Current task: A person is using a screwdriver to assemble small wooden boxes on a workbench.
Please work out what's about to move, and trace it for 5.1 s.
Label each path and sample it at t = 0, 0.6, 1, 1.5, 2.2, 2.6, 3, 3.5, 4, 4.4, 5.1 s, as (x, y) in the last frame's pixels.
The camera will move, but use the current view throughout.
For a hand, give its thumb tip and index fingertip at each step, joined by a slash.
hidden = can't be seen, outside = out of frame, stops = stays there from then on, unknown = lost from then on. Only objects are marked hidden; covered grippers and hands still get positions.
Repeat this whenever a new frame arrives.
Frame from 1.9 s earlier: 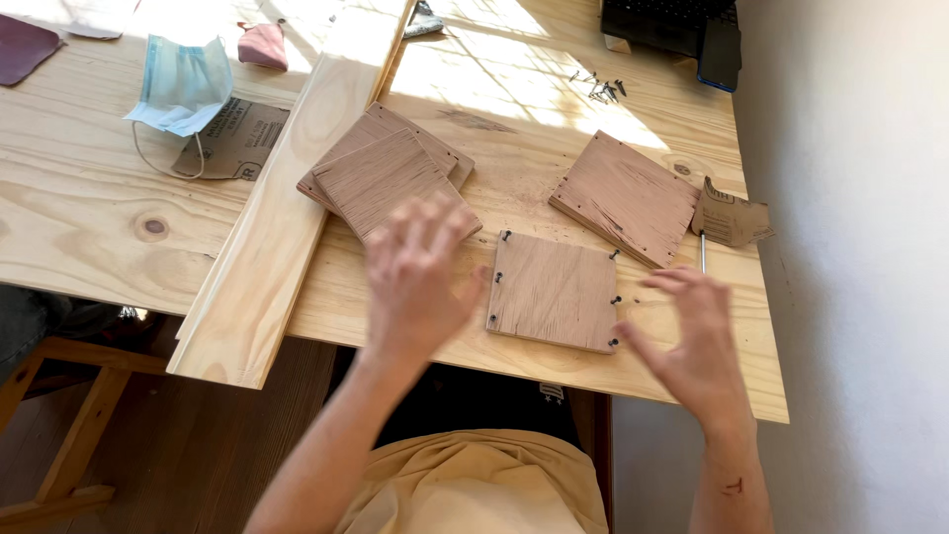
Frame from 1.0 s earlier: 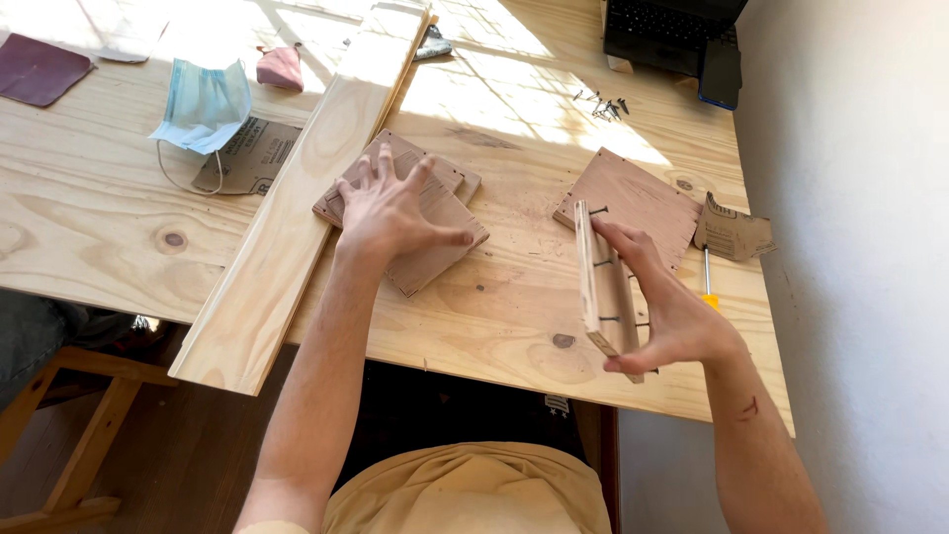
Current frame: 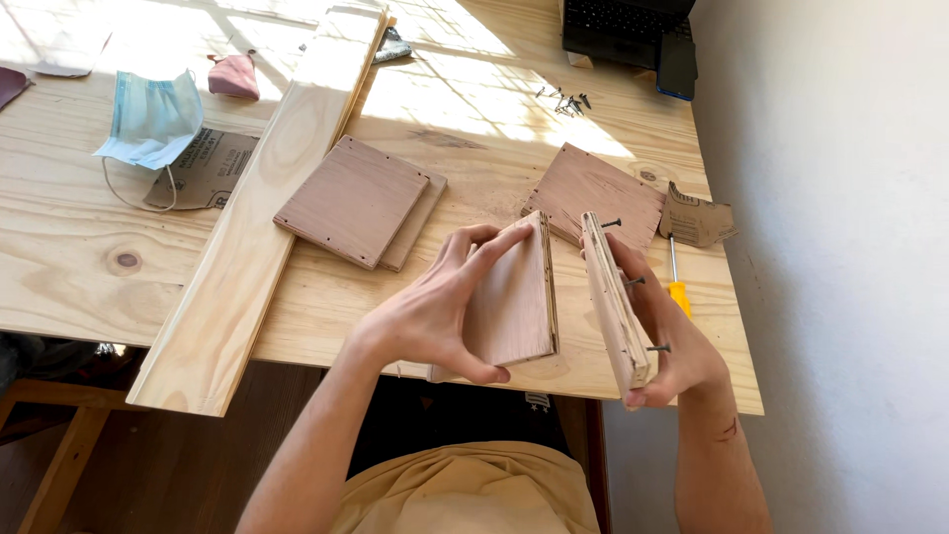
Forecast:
square plywood panel with protruding screws: (617, 304) (578, 295) (570, 291) stops
plain square plywood panel: (501, 300) (455, 298) stops
yellow-handled screwdriver: (678, 288) (678, 288) (678, 288) (729, 288) (728, 355) (724, 362) (721, 366) (718, 269) (704, 255) (701, 251) (688, 251)
left hand: (500, 393)/(525, 228) (476, 370)/(494, 263) (578, 394)/(580, 209) (580, 380)/(574, 210) (577, 370)/(570, 210) stops
right hand: (619, 416)/(604, 232) (557, 380)/(620, 233) (557, 389)/(575, 267) (737, 308)/(747, 296) (780, 368)/(770, 351) (791, 369)/(763, 354) (764, 371)/(771, 342) (753, 275)/(757, 266) (735, 261)/(738, 251) (734, 258)/(734, 250) (734, 250)/(719, 243)

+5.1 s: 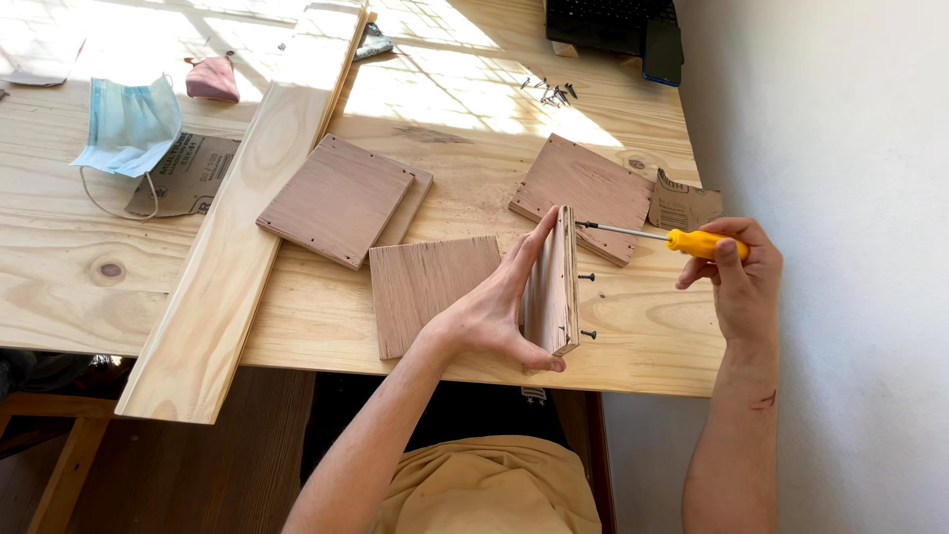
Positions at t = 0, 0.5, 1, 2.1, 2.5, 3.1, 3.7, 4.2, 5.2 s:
square plywood panel with protruding screws: (553, 285) (555, 285) (555, 284) (557, 290) (548, 300) (541, 300) (547, 300) stops
plain square plywood panel: (437, 295) (437, 295) (437, 295) (446, 295) (458, 292) (454, 286) (459, 293) stops
yellow-handled screwdriver: (675, 240) (673, 230) (666, 246) (666, 279) stops
left hand: (562, 366)/(552, 207) (565, 367)/(553, 207) (565, 367)/(553, 206) (475, 375)/(491, 249) (454, 379)/(516, 235) (460, 371)/(522, 226) (471, 381)/(532, 235) (478, 382)/(534, 233) (480, 384)/(534, 234)
right hand: (721, 237)/(707, 231) (712, 230)/(713, 213) (695, 256)/(690, 236) (532, 377)/(604, 225) (531, 394)/(586, 234) (527, 382)/(574, 236) stops

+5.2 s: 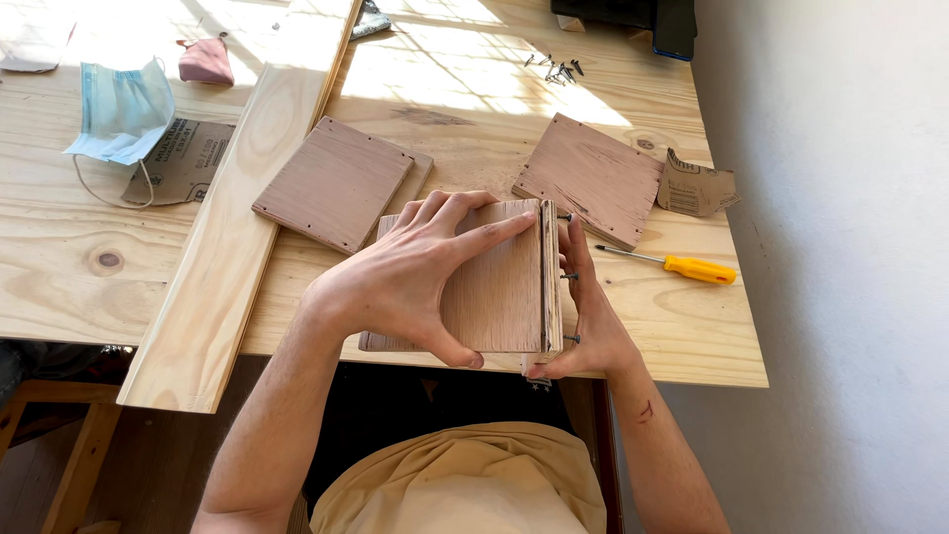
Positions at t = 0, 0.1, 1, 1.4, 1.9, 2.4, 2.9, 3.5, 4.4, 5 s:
plain square plywood panel: (457, 279) (457, 279) (472, 281) (476, 279) (457, 247) (460, 269) (443, 254) (476, 273) (456, 279) (453, 278)
left hand: (477, 373)/(531, 218) (478, 374)/(532, 218) (484, 372)/(532, 219) (494, 377)/(521, 211) (504, 314)/(388, 176) (454, 288)/(452, 258) (444, 290)/(493, 248) (496, 380)/(528, 210) (487, 367)/(518, 201) (486, 370)/(526, 204)

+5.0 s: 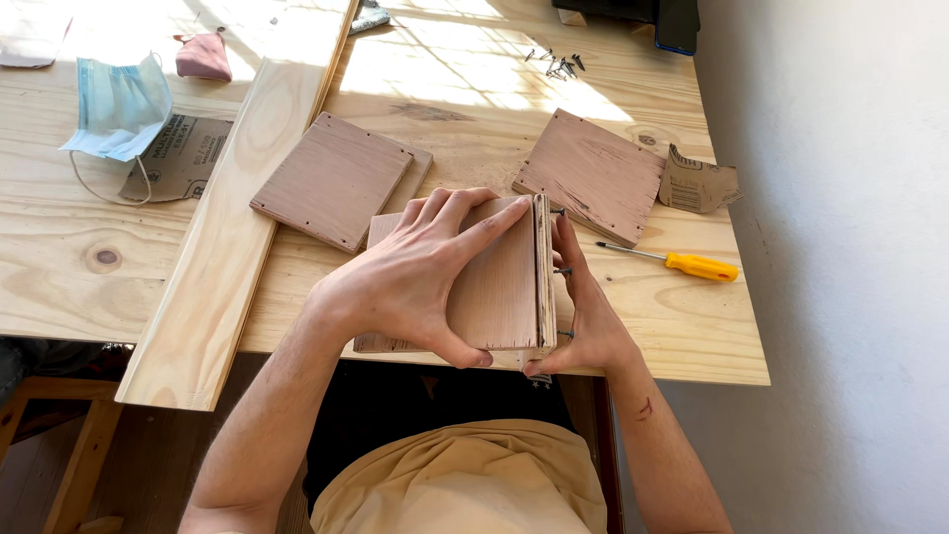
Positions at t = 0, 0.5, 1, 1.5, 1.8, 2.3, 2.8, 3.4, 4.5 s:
left hand: (486, 369)/(526, 201) (489, 368)/(542, 232) (487, 365)/(571, 252) (480, 368)/(560, 249) stops
right hand: (530, 368)/(566, 217) (533, 373)/(559, 218) (526, 374)/(549, 224) (524, 373)/(550, 222) (524, 375)/(548, 225) (552, 362)/(569, 239) (698, 282)/(695, 259) (703, 286)/(706, 262) (728, 265)/(730, 248)

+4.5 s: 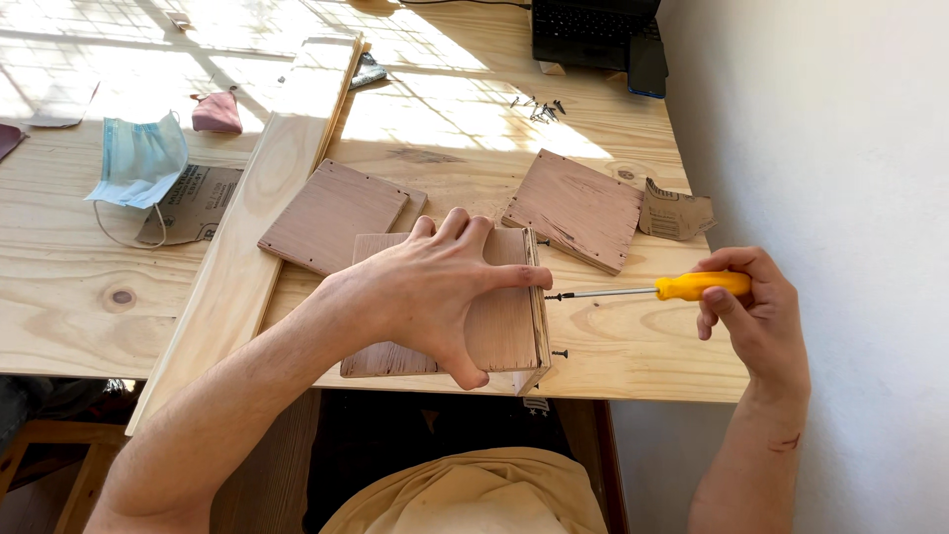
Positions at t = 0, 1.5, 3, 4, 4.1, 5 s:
plain square plywood panel: (442, 301) (445, 302) (436, 286) (437, 287) (438, 286) (452, 282)
yellow-handled screwdriver: (661, 289) (659, 283) (647, 274) (650, 277) (651, 274) (633, 249)
left hand: (479, 391)/(551, 279) (481, 391)/(552, 281) (468, 373)/(506, 251) (470, 375)/(508, 247) (472, 375)/(508, 249) (488, 370)/(527, 254)
right hand: (705, 286)/(706, 271) (705, 274)/(712, 237) (686, 281)/(682, 262) (705, 260)/(686, 259) (701, 267)/(688, 260) (563, 264)/(588, 271)

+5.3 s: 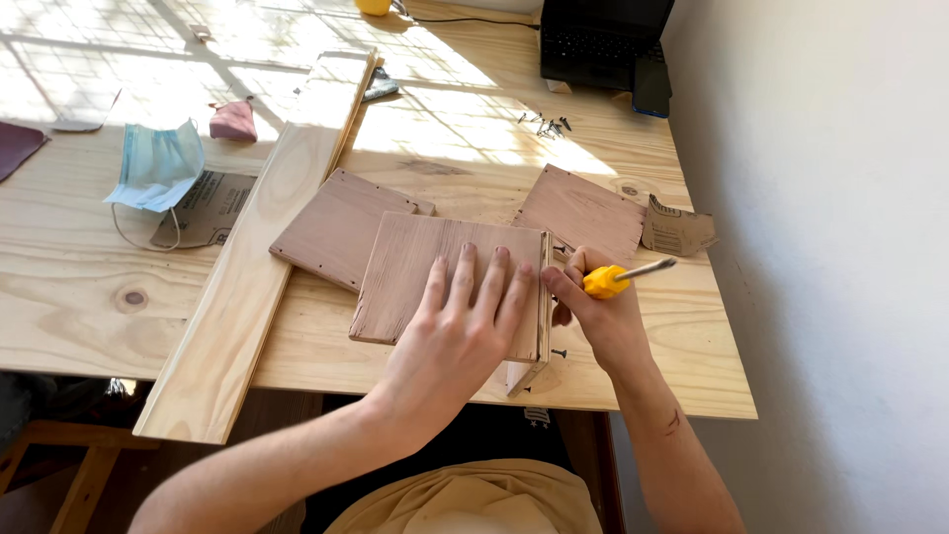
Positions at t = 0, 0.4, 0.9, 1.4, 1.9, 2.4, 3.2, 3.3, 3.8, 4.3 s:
square plywood panel with protruding screws: (541, 311) (521, 312) (525, 312) (526, 312) (526, 312) (528, 314) (531, 313) (530, 312) (503, 300) (503, 302)
plain square plywood panel: (451, 283) (432, 280) (437, 279) (438, 280) (438, 281) (439, 280) (443, 281) (441, 279) (417, 256) (418, 266)
yellow-handled screwdriver: (618, 277) (655, 305) (642, 320) (650, 307) (654, 265) (644, 270) (642, 257) (642, 251) (621, 250) (620, 245)
left hand: (483, 320)/(523, 263) (467, 313)/(502, 267) (477, 315)/(509, 268) (478, 314)/(509, 267) (474, 316)/(508, 267) (479, 316)/(509, 268) (482, 315)/(515, 269) (481, 315)/(514, 269) (464, 288)/(497, 261) (462, 298)/(496, 266)
right hand: (549, 275)/(585, 292) (645, 326)/(650, 308) (664, 339)/(660, 307) (703, 305)/(692, 296) (688, 273)/(685, 261) (685, 264)/(668, 263) (691, 253)/(688, 230) (681, 257)/(681, 232) (664, 254)/(661, 237) (666, 247)/(662, 231)

